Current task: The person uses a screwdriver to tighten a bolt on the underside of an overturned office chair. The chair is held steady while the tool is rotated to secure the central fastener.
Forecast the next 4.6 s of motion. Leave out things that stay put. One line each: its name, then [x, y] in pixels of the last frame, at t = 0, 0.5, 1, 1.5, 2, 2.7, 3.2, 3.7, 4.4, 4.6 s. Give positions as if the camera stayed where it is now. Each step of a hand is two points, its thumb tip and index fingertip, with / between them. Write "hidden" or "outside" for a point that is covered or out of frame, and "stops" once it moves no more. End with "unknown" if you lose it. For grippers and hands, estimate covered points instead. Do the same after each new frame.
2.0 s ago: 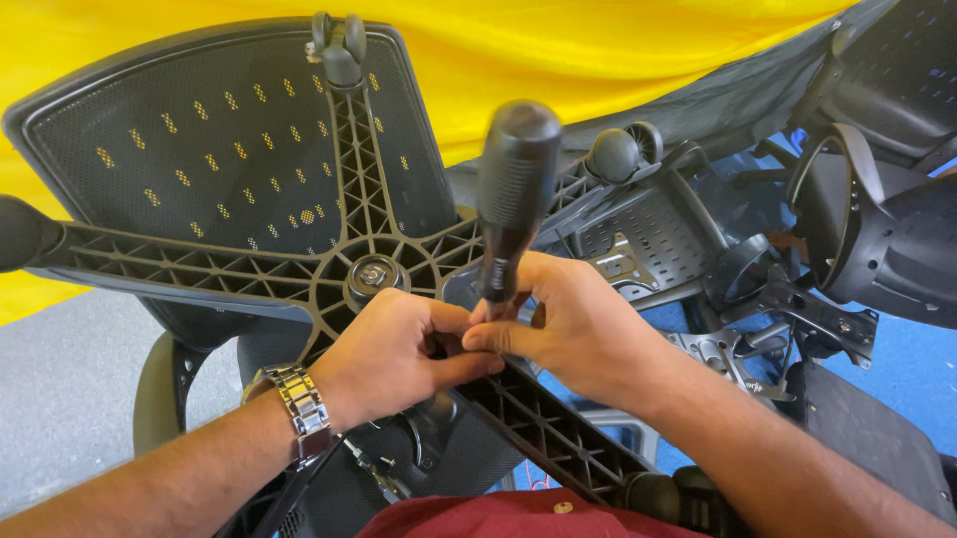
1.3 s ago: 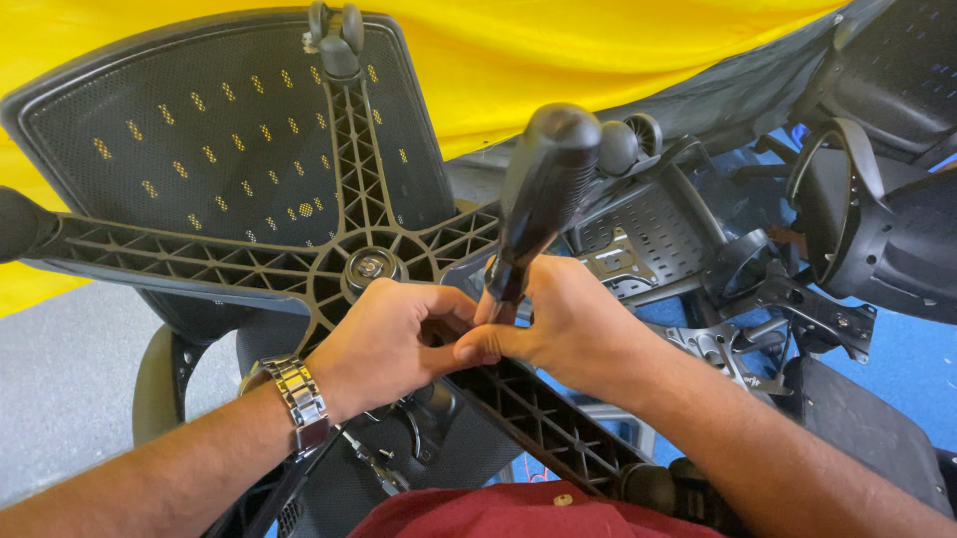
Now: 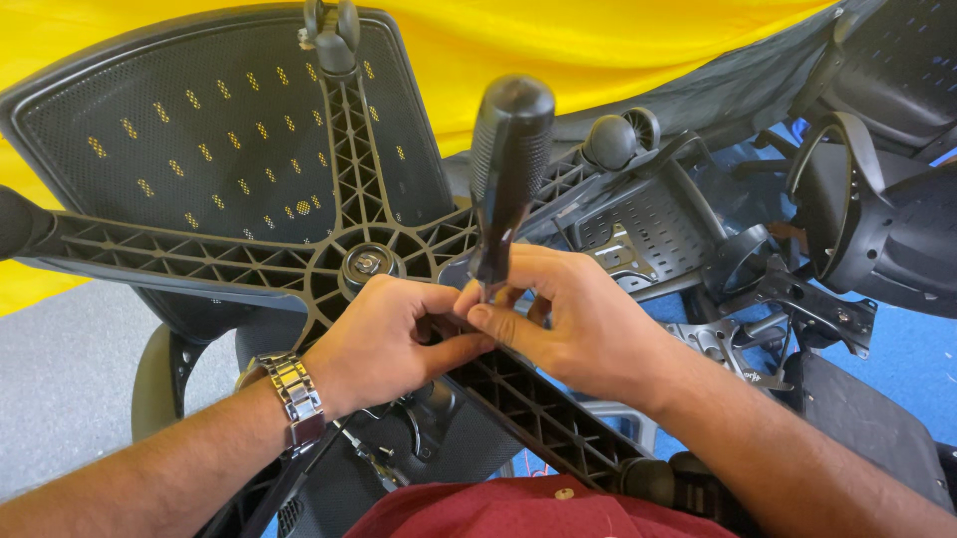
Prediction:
black-handled screwdriver: [505, 185] [491, 177] [511, 180] [510, 184] [494, 182] [506, 183] [502, 197] [523, 197] [488, 176] [490, 188]
left hand: [484, 347]/[486, 332] [482, 343]/[489, 330] [484, 349]/[486, 340] [482, 349]/[486, 338] [483, 348]/[484, 337] [486, 355]/[476, 349] [488, 355]/[480, 355] [485, 354]/[480, 343] stops

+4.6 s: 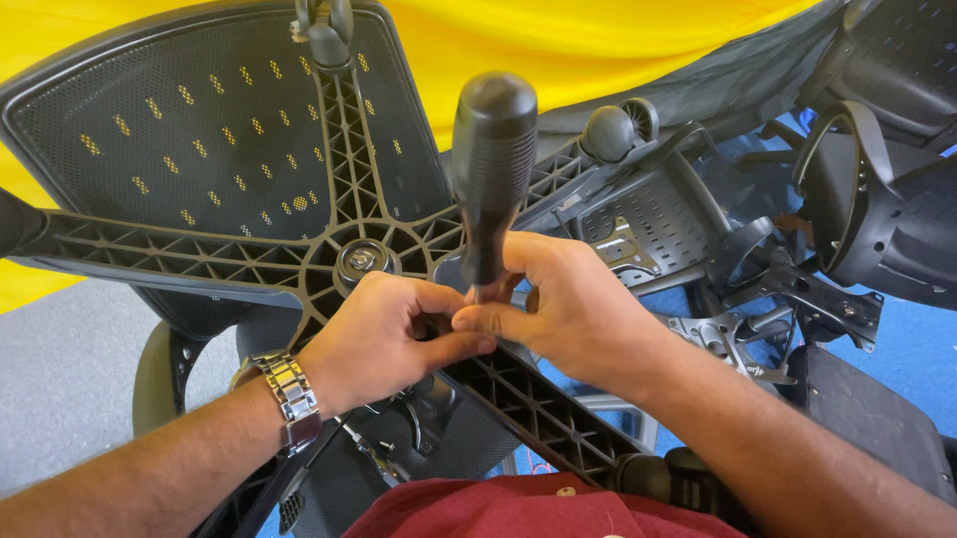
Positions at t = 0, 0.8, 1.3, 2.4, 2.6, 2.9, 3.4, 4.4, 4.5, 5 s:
black-handled screwdriver: [490, 182] [500, 183] [543, 195] [500, 187] [510, 183] [499, 182] [529, 193] [524, 192] [524, 193] [500, 189]
left hand: [486, 346]/[482, 335] [487, 349]/[481, 345] [482, 358]/[471, 347] [493, 349]/[483, 337] [488, 342]/[482, 336] [483, 354]/[487, 332] [492, 354]/[492, 331] [503, 354]/[487, 349] [506, 349]/[495, 349] [512, 347]/[509, 341]
right hand: [465, 323]/[479, 303] [468, 316]/[469, 308] [483, 329]/[483, 319] [472, 324]/[484, 305] [482, 330]/[488, 300] [474, 305]/[480, 295] [479, 316]/[491, 302] [486, 321]/[497, 305] [488, 325]/[501, 310] [498, 327]/[503, 299]

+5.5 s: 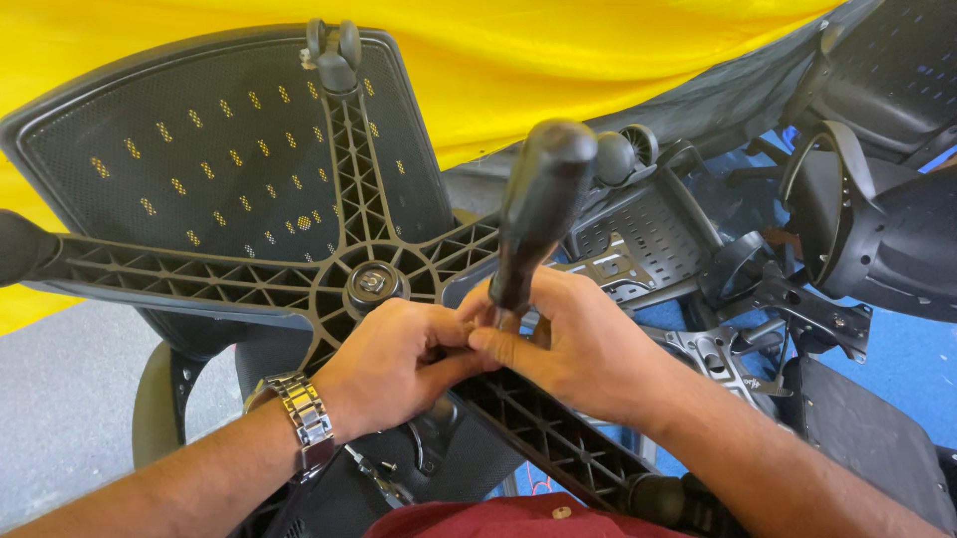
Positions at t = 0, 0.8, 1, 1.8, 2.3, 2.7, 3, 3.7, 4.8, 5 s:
black-handled screwdriver: [534, 218] [522, 198] [559, 225] [523, 199] [520, 198] [487, 196] [529, 198] [517, 203] [491, 217] [518, 203]
right hand: [476, 342]/[471, 318] [478, 344]/[484, 328] [468, 361]/[487, 342] [488, 339]/[476, 327] [481, 338]/[481, 330] [479, 338]/[480, 324] [480, 342]/[482, 322] [476, 334]/[468, 325] [471, 351]/[481, 325] [474, 345]/[466, 328]

